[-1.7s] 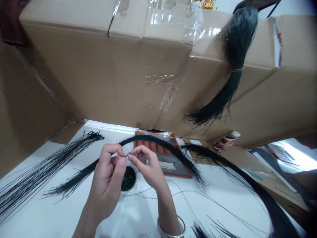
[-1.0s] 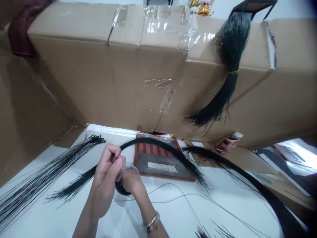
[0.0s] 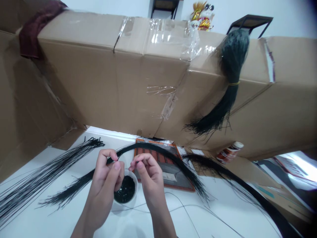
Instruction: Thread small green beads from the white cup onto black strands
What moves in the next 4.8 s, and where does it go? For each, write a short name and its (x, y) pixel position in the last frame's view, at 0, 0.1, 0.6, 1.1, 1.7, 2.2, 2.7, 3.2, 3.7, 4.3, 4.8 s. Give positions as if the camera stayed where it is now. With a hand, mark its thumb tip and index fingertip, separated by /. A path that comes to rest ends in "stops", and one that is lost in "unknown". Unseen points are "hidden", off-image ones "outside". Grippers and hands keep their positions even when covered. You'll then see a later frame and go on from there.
thin black strands: (117, 161) (119, 161) (123, 177) (127, 180) (127, 181) (128, 181) (125, 179) (128, 173) (129, 170) (129, 169) (130, 167)
small green bead: hidden hidden (140, 172) (138, 174) (134, 178) (136, 180) (135, 177) (133, 173) (134, 171) stops
left hand: (118, 155)/(114, 162) (119, 156)/(115, 162) (127, 171)/(125, 179) (126, 176)/(124, 183) (126, 176)/(126, 184) (132, 176)/(128, 185) (131, 172)/(126, 182) (130, 167)/(123, 178) (132, 165)/(125, 175) (131, 165)/(126, 174) (132, 163)/(126, 172)
right hand: (136, 159)/(134, 162) (141, 161)/(138, 165) (141, 171)/(139, 173) (138, 173)/(137, 175) (133, 175)/(135, 177) (136, 178)/(135, 177) (135, 175)/(135, 177) (134, 173)/(133, 174) (135, 172)/(134, 174) (134, 169)/(132, 168) (135, 169)/(133, 172)

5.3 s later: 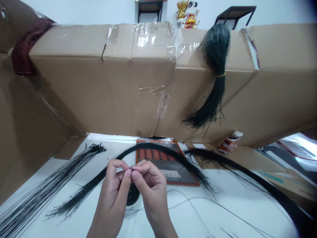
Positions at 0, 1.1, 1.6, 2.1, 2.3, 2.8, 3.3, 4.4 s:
thin black strands: (129, 169) (132, 176) (130, 177) (130, 178) (130, 178) (128, 178) (130, 178) (127, 171)
small green bead: (132, 170) (136, 178) (136, 176) (136, 175) (136, 175) (134, 177) hidden hidden
left hand: (129, 165)/(127, 172) (135, 171)/(129, 181) (130, 172)/(129, 180) (130, 174)/(128, 184) (129, 174)/(127, 184) (130, 175)/(127, 185) (127, 175)/(128, 179) (126, 168)/(124, 175)
right hand: (133, 169)/(132, 173) (133, 180)/(136, 178) (134, 175)/(137, 175) (136, 174)/(137, 173) (134, 174)/(136, 173) (134, 174)/(135, 174) (130, 176)/(133, 176) (131, 169)/(132, 173)

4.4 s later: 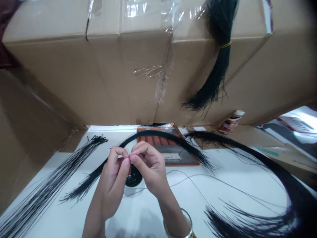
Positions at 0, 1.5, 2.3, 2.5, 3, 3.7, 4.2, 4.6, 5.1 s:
thin black strands: (127, 157) (126, 159) (88, 150) (92, 148) (124, 160) (131, 162) (131, 163) (93, 153) (92, 152)
left hand: (126, 154)/(125, 161) (127, 156)/(125, 165) (85, 148)/(83, 152) (91, 146)/(90, 153) (120, 160)/(122, 165) (126, 164)/(128, 168) (127, 163)/(128, 168) (93, 154)/(92, 157) (90, 153)/(89, 156)
right hand: (130, 155)/(132, 158) (131, 156)/(134, 161) (123, 172)/(126, 171) (128, 171)/(127, 172) (139, 149)/(139, 157) (138, 156)/(141, 161) (138, 157)/(141, 162) (137, 153)/(138, 156) (127, 177)/(126, 178)

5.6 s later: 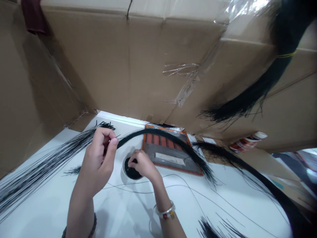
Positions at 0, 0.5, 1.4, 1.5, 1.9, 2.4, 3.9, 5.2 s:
thin black strands: (116, 138) (141, 156) (145, 160) (146, 160) (147, 161) (149, 168) (146, 167) (120, 146)
small green bead: hidden (152, 156) (158, 160) (159, 160) (156, 163) (158, 166) (152, 165) hidden
left hand: (115, 138)/(115, 141) (134, 154)/(139, 160) (137, 160)/(141, 164) (138, 160)/(142, 164) (139, 161)/(142, 166) (145, 166)/(147, 174) (143, 165)/(142, 175) (118, 148)/(118, 155)
right hand: (130, 163)/(129, 165) (156, 155)/(155, 155) (159, 159)/(158, 160) (159, 161)/(158, 161) (156, 165)/(157, 161) (158, 169)/(157, 164) (151, 167)/(154, 164) (128, 169)/(129, 170)

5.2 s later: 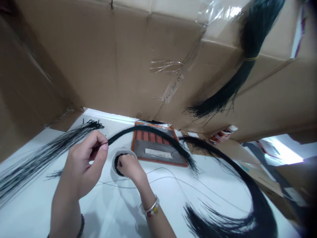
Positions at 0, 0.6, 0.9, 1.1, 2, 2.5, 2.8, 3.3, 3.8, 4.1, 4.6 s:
thin black strands: (107, 143) (111, 148) (108, 149) (116, 149) (110, 142) (118, 146) (121, 147) (133, 156) (131, 154) (137, 150) (137, 150)
small green bead: hidden hidden hidden hidden hidden hidden (145, 144) (156, 144) (149, 146) stops
left hand: (105, 145)/(105, 152) (108, 145)/(106, 152) (107, 146)/(105, 153) (114, 147)/(111, 157) (115, 131)/(110, 132) (120, 132)/(117, 132) (126, 131)/(121, 134) (140, 151)/(139, 155) (139, 148)/(137, 155) stops

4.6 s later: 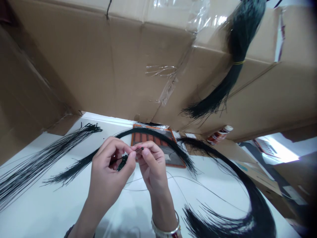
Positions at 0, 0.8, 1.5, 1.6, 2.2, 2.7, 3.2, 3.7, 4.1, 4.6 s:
thin black strands: (133, 151) (133, 152) (133, 151) (133, 151) (134, 151) (136, 152) (138, 153) (140, 154) (140, 153) (127, 157)
left hand: (133, 150)/(131, 157) (133, 152)/(131, 158) (130, 151)/(130, 156) (130, 151)/(131, 156) (132, 150)/(131, 157) (137, 150)/(132, 158) (138, 149)/(132, 161) (142, 150)/(133, 162) (140, 151)/(131, 162) (137, 152)/(131, 148)
right hand: (143, 147)/(140, 148) (143, 147)/(140, 149) (142, 147)/(141, 147) (142, 147)/(141, 147) (138, 150)/(137, 148) (140, 152)/(141, 153) (144, 150)/(143, 152) (149, 149)/(147, 152) (147, 150)/(146, 152) (129, 157)/(133, 156)

